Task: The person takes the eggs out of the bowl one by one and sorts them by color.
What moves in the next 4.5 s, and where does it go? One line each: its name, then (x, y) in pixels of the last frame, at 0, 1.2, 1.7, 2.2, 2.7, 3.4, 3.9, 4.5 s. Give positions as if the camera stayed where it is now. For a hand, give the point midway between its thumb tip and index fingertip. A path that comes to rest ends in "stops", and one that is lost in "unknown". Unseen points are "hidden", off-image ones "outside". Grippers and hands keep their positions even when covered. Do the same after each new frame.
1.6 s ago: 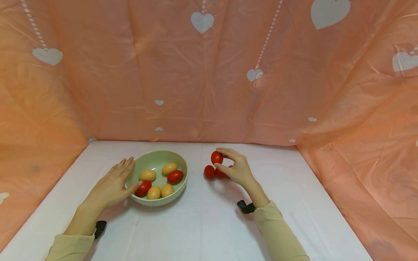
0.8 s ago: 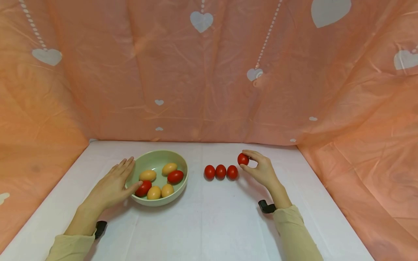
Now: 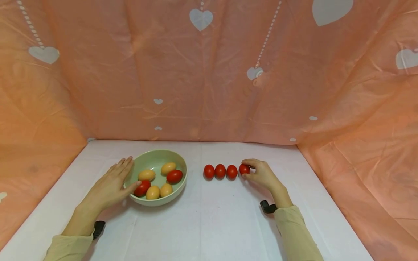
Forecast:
right hand: (240, 169) (239, 171) (237, 168) (226, 164) (206, 164) (170, 169) (151, 180) (140, 186)

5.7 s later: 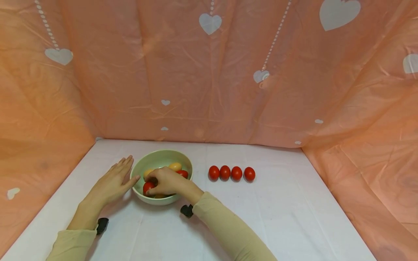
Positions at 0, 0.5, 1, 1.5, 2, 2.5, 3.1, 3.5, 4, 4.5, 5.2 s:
red egg: (149, 188) (152, 182) (161, 176) (178, 167) (201, 162) (222, 161) (245, 159) (258, 159) (263, 167) (262, 172) (261, 174)
right hand: (143, 188) (146, 183) (156, 175) (174, 167) (197, 162) (219, 162) (242, 158) (256, 158) (260, 165) (259, 170) (258, 171)

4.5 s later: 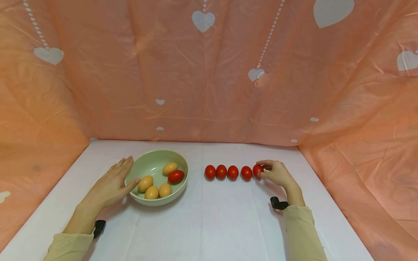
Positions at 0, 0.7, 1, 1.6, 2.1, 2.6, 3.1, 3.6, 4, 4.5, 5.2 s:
red egg: (176, 176) (176, 176) (176, 176) (176, 176) (176, 176) (176, 176) (176, 176) (176, 176) (176, 176) (170, 177) (166, 180)
right hand: (256, 169) (255, 170) (254, 170) (253, 158) (240, 154) (220, 158) (199, 160) (179, 165) (169, 173) (165, 178) (163, 182)

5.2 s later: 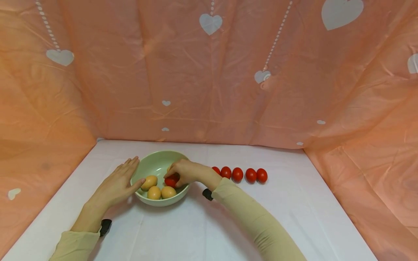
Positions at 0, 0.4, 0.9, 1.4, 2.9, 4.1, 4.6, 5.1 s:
red egg: (172, 181) (171, 179) (170, 177) (174, 171) (234, 160) (272, 163) (274, 172) (273, 175)
right hand: (168, 183) (167, 181) (166, 178) (170, 172) (231, 160) (269, 161) (271, 169) (269, 173)

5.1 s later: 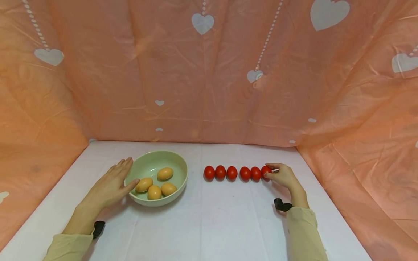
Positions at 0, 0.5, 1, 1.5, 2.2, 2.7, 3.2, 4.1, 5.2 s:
right hand: (263, 171) (263, 171) (263, 167) (254, 156) (224, 156) (198, 159) (178, 162) (160, 173) (159, 175)

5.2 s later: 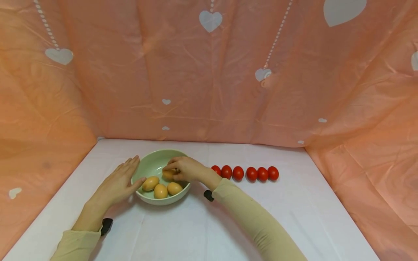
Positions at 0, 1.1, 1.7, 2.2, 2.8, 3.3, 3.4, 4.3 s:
yellow egg: (170, 174) (172, 166) (184, 164) (202, 168) (212, 180) (213, 191) (213, 192) (213, 195)
right hand: (165, 174) (168, 167) (180, 164) (198, 168) (209, 180) (210, 191) stops

